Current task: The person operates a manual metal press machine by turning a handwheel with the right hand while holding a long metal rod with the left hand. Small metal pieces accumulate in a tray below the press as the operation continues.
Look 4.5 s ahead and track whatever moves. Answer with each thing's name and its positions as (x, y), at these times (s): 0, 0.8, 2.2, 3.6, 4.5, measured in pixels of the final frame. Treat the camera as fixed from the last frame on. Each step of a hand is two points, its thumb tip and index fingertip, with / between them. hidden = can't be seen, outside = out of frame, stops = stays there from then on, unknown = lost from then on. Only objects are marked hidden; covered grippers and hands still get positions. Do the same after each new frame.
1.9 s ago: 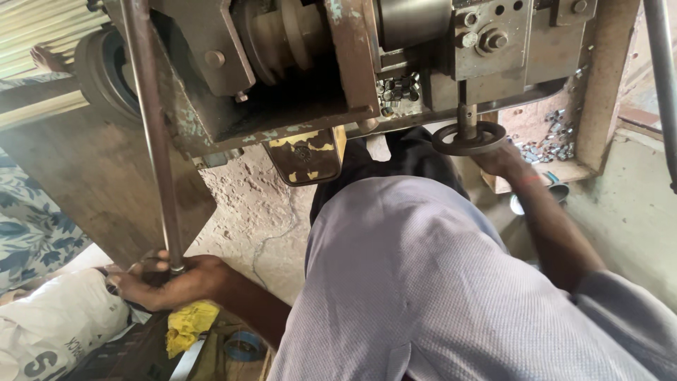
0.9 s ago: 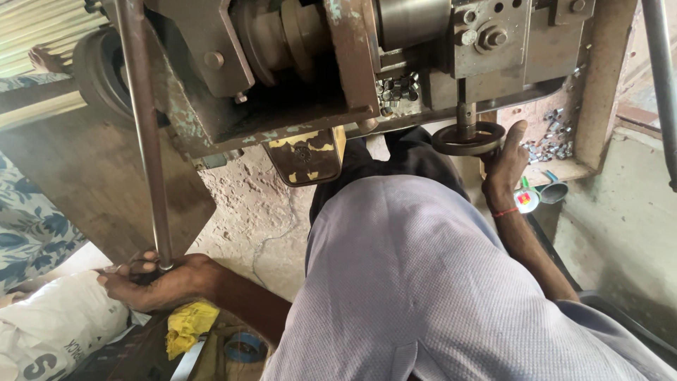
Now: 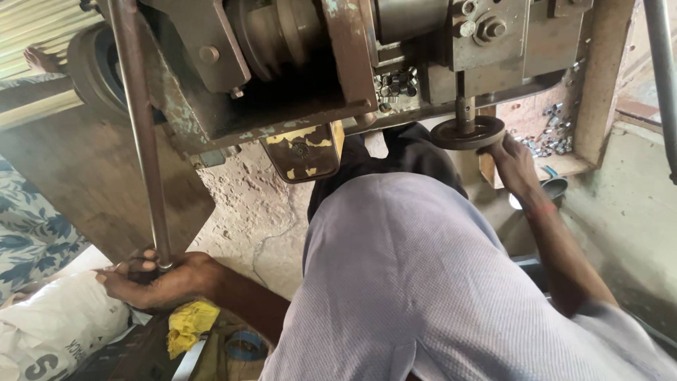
long steel lever rod with black knob: (145, 135) (151, 135) (149, 137) (174, 136) (152, 128)
left hand: (103, 285)/(127, 273) (107, 285)/(122, 269) (106, 284)/(128, 272) (159, 267)/(139, 267) (123, 281)/(124, 267)
right hand: (494, 142)/(487, 147) (484, 153)/(473, 147) (441, 140)/(442, 138) (474, 137)/(472, 131) (435, 160)/(433, 164)

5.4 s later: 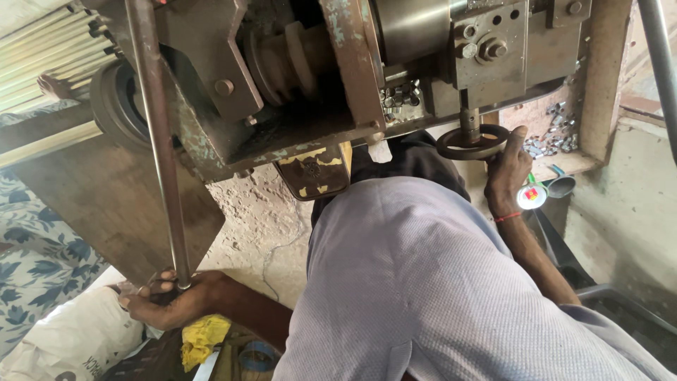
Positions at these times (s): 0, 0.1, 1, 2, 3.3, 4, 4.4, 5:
long steel lever rod with black knob: (163, 151) (163, 152) (165, 153) (176, 157) (167, 155) (161, 149) stops
left hand: (134, 309)/(150, 289) (136, 308)/(150, 290) (140, 294)/(129, 288) (177, 286)/(152, 294) (143, 313)/(152, 293) (128, 310)/(125, 282) (125, 307)/(140, 283) (130, 309)/(136, 285)
right hand: (527, 129)/(489, 132) (527, 130)/(493, 144) (463, 153)/(451, 163) (443, 157)/(440, 147) (432, 157)/(432, 150) (459, 169)/(449, 163) (459, 152)/(459, 138) (508, 143)/(480, 148)

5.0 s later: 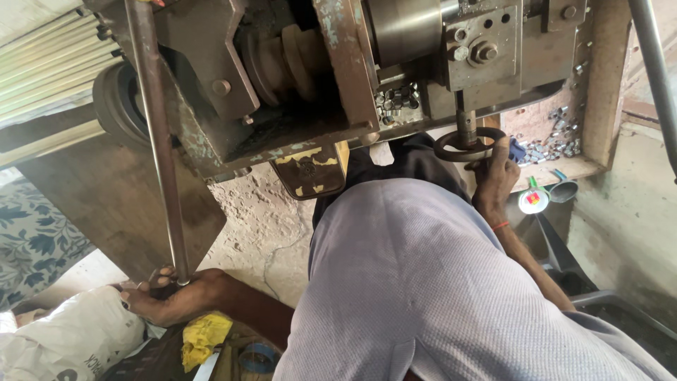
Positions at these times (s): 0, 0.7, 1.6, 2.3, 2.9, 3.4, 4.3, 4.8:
right hand: (506, 141)/(478, 147) (522, 131)/(489, 162) (488, 150)/(481, 157) (444, 147)/(446, 143) (491, 157)/(480, 152) (503, 137)/(474, 150) (530, 132)/(497, 162) (531, 130)/(499, 162)

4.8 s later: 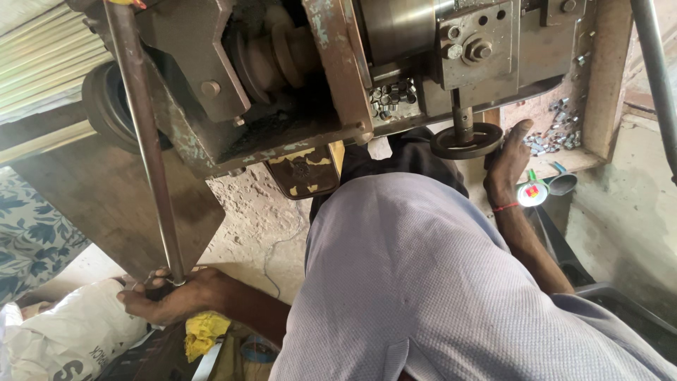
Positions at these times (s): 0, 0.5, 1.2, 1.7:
long steel lever rod with black knob: (150, 149) (149, 149) (147, 151) (169, 158)
left hand: (121, 301)/(139, 292) (123, 301)/(136, 291) (113, 302)/(132, 287) (192, 280)/(167, 295)
right hand: (532, 126)/(500, 158) (531, 120)/(489, 147) (481, 145)/(478, 141) (480, 147)/(482, 139)

